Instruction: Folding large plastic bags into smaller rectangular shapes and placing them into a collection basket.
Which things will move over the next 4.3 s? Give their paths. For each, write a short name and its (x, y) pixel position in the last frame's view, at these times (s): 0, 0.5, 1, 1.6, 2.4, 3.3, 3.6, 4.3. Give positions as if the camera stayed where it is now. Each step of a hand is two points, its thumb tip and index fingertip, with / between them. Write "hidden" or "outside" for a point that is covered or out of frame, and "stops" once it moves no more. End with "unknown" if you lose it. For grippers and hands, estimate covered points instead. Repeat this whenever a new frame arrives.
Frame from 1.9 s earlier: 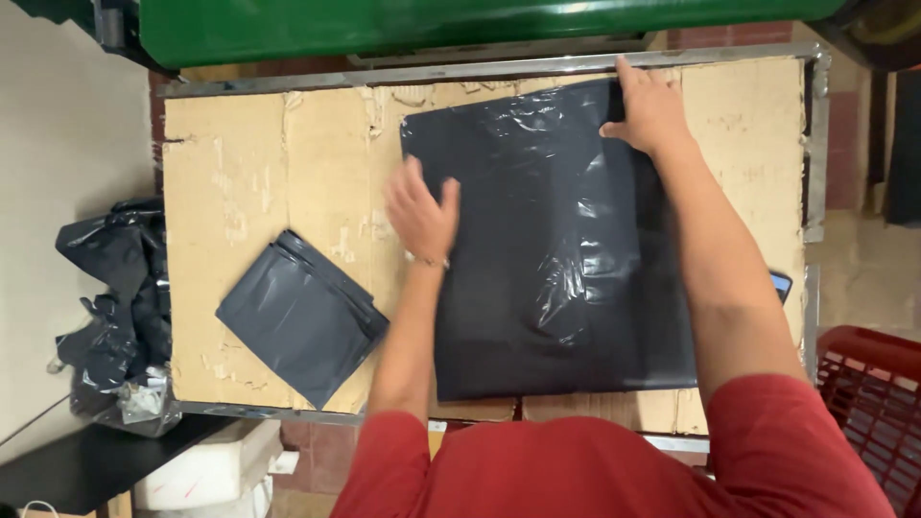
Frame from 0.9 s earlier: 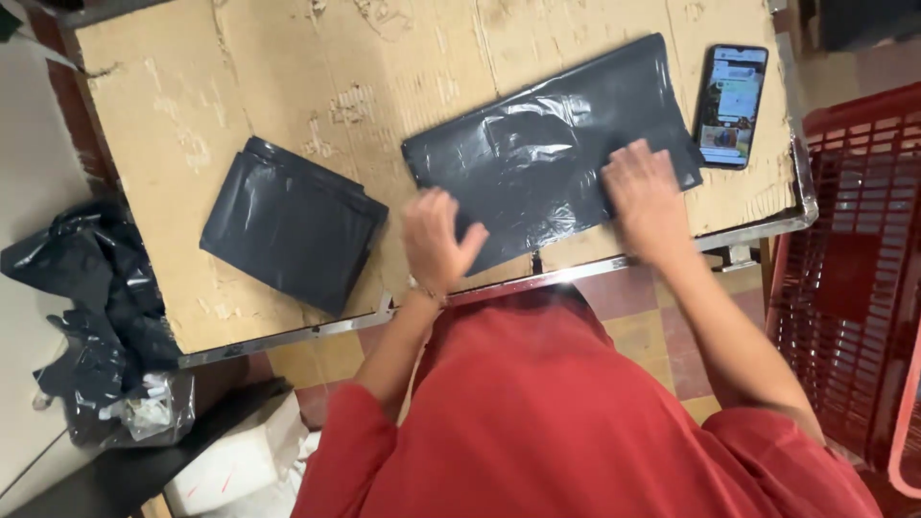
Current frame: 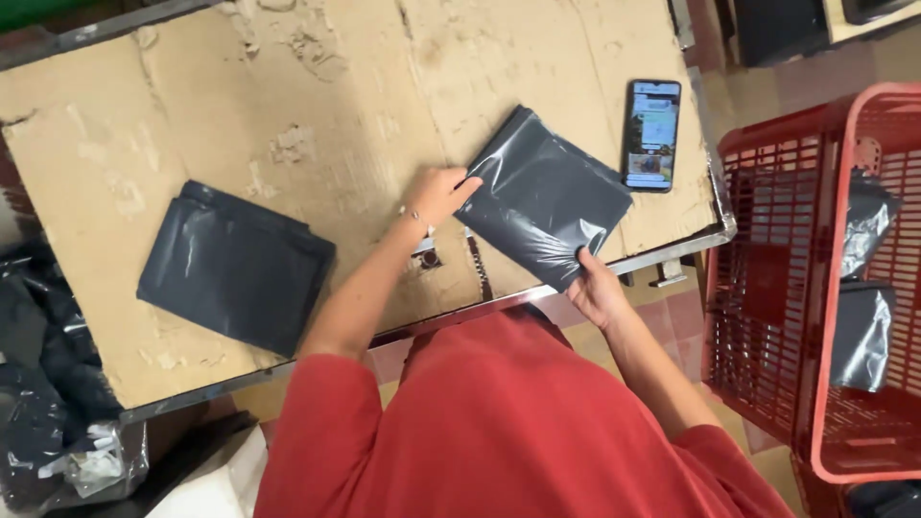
black plastic bag: (547, 197) (557, 206) (265, 261) (237, 266) (409, 303) (801, 348) (870, 347) (870, 347)
left hand: (479, 181)/(459, 193) (503, 178)/(490, 171) (151, 269)/(138, 286) (206, 255)/(144, 228) (384, 319)/(386, 303) (520, 232)/(521, 225) (519, 236)/(512, 230) (380, 260)/(378, 256)
right hand: (578, 248)/(566, 248) (579, 246)/(572, 245) (335, 283)/(343, 268) (251, 343)/(231, 309) (476, 292)/(478, 260) (800, 383)/(798, 390) (862, 295)/(864, 312) (619, 140)/(620, 138)

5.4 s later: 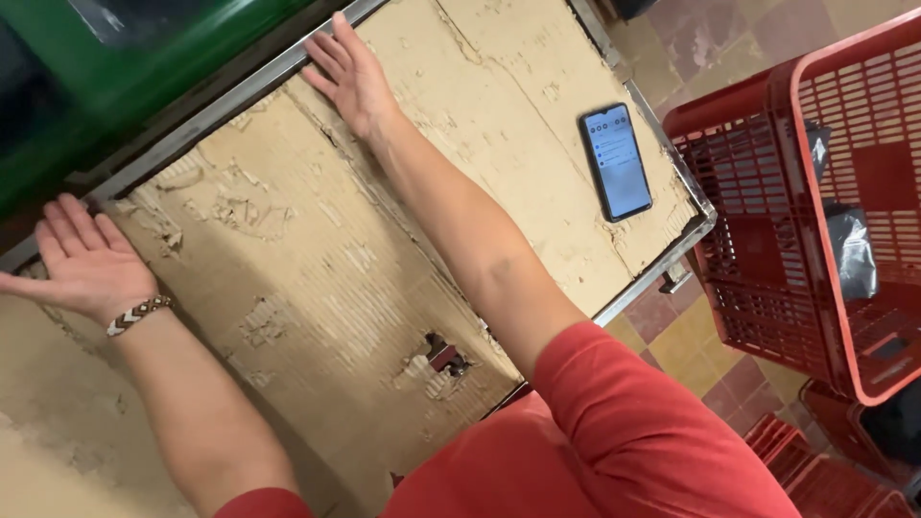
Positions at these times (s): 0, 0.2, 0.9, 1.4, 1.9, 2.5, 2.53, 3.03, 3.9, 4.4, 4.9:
black plastic bag: (26, 86) (73, 181) (209, 381) (260, 393) (244, 392) (193, 401) (183, 414) outside (175, 316) (182, 316) (223, 360)
black plastic bag: (144, 22) (281, 43) (418, 211) stops
left hand: outside/(35, 225) (24, 290)/(37, 225) (331, 501)/(312, 487) (340, 500)/(315, 494) outside outside outside outside outside (221, 334)/(180, 309) (146, 366)/(130, 366)
right hand: (338, 24)/(326, 21) (342, 30)/(334, 42) (396, 309)/(378, 337) (378, 329)/(377, 302) (375, 364)/(370, 324) (326, 388)/(302, 377) (314, 388)/(290, 374) outside (167, 176)/(170, 156) (122, 144)/(134, 102) (247, 326)/(230, 337)

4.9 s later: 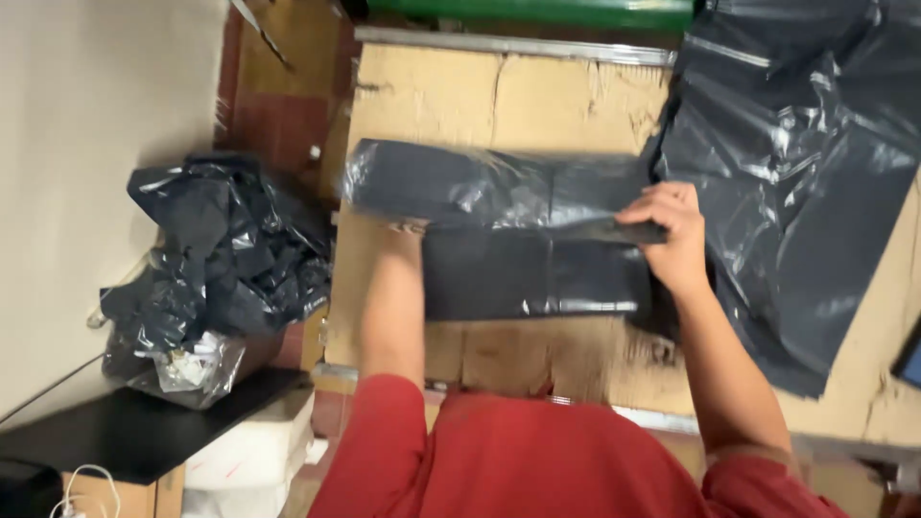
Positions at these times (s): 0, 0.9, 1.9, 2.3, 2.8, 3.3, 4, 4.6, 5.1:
black plastic bag: (511, 230) (506, 244) (480, 286) (458, 284) stops
black plastic bag: (792, 173) (792, 173) (792, 173) (797, 257) (858, 251) (817, 263) (885, 352) (884, 357) (755, 218)
left hand: (451, 192)/(433, 183) (480, 311)/(465, 254) (430, 248)/(417, 240) (678, 307)/(710, 284) (773, 308)/(761, 311) (639, 288)/(632, 292) (633, 354)/(658, 343) (717, 219)/(721, 202) (627, 149)/(610, 142)
right hand: (623, 221)/(620, 217) (550, 224)/(570, 183) (709, 356)/(705, 355) (790, 323)/(854, 336) (804, 324)/(835, 317) (820, 330)/(866, 313) outside outside (845, 130)/(875, 125)

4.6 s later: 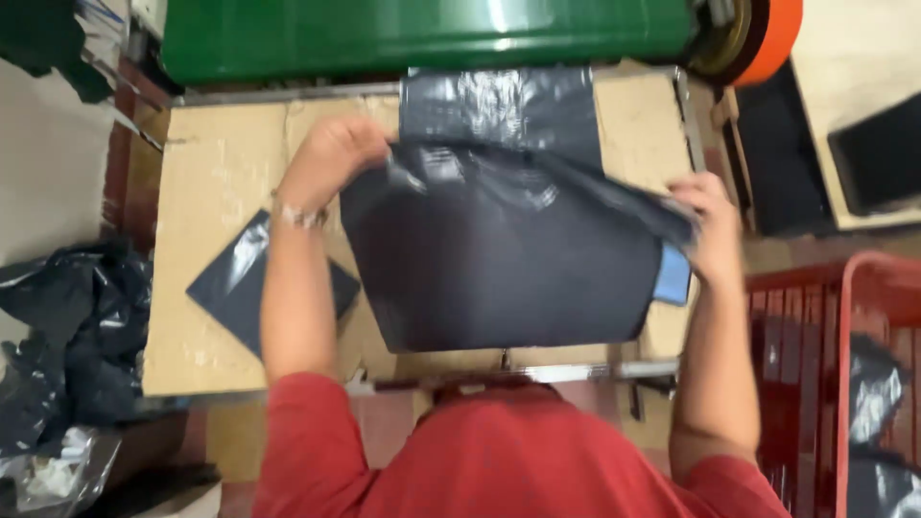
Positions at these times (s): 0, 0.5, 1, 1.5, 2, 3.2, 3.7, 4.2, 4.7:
black plastic bag: (504, 230) (504, 191) (510, 175) (507, 183) (503, 216) (559, 252) (558, 250) (320, 270) (250, 284)
left hand: (377, 158)/(386, 150) (408, 156)/(397, 155) (534, 205)/(530, 169) (532, 198)/(525, 173) (389, 150)/(431, 169) (515, 209)/(513, 248) (523, 228)/(499, 214) (293, 270)/(263, 271) (239, 244)/(227, 251)
right hand: (658, 208)/(666, 197) (570, 119)/(590, 112) (569, 116)/(594, 92) (558, 109)/(574, 69) (584, 237)/(585, 231) (566, 328)/(560, 324) (593, 299)/(582, 303) (409, 296)/(418, 272) (322, 300)/(328, 292)

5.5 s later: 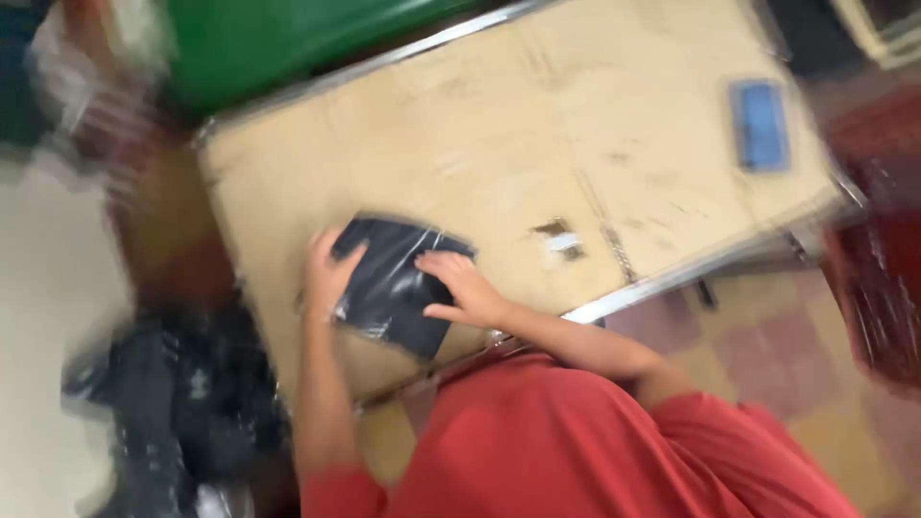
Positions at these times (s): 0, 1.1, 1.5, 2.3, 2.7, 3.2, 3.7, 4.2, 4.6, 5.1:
black plastic bag: (399, 283) outside outside outside outside outside outside hidden hidden hidden
black plastic bag: hidden hidden hidden hidden hidden outside (352, 35) (385, 166) (420, 242) (411, 262)
black plastic bag: hidden hidden hidden hidden hidden outside (552, 25) (576, 121) stops
left hand: (367, 242)/(348, 228) (737, 228)/(737, 215) (728, 226)/(728, 216) (434, 171)/(431, 171) (338, 108)/(340, 116) (267, 59)/(283, 51) (296, 175)/(281, 162) (411, 362)/(408, 362) (414, 300)/(412, 247) (408, 301)/(407, 307)
right hand: (423, 318)/(412, 273) outside outside (725, 108)/(727, 96) (518, 60)/(515, 61) outside (527, 142)/(504, 156) (482, 219)/(472, 217) (496, 256)/(495, 222) (501, 243)/(510, 214)

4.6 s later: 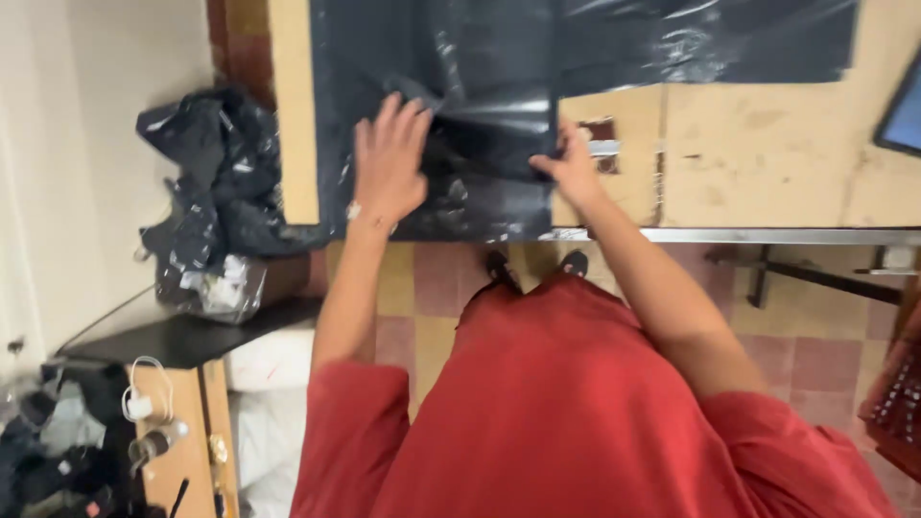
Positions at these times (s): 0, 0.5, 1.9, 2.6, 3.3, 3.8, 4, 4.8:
black plastic bag: (439, 115) (427, 134) (417, 108) (397, 88) (355, 35) (427, 4) (442, 31) (426, 77)
left hand: (410, 175)/(423, 116) (406, 174)/(404, 179) (415, 196)/(412, 189) (385, 219)/(367, 187) outside outside outside (292, 56)/(299, 50)
right hand: (526, 165)/(540, 124) (535, 152)/(557, 121) (553, 96)/(529, 132) (491, 114)/(499, 69) outside outside outside (547, 96)/(522, 85)

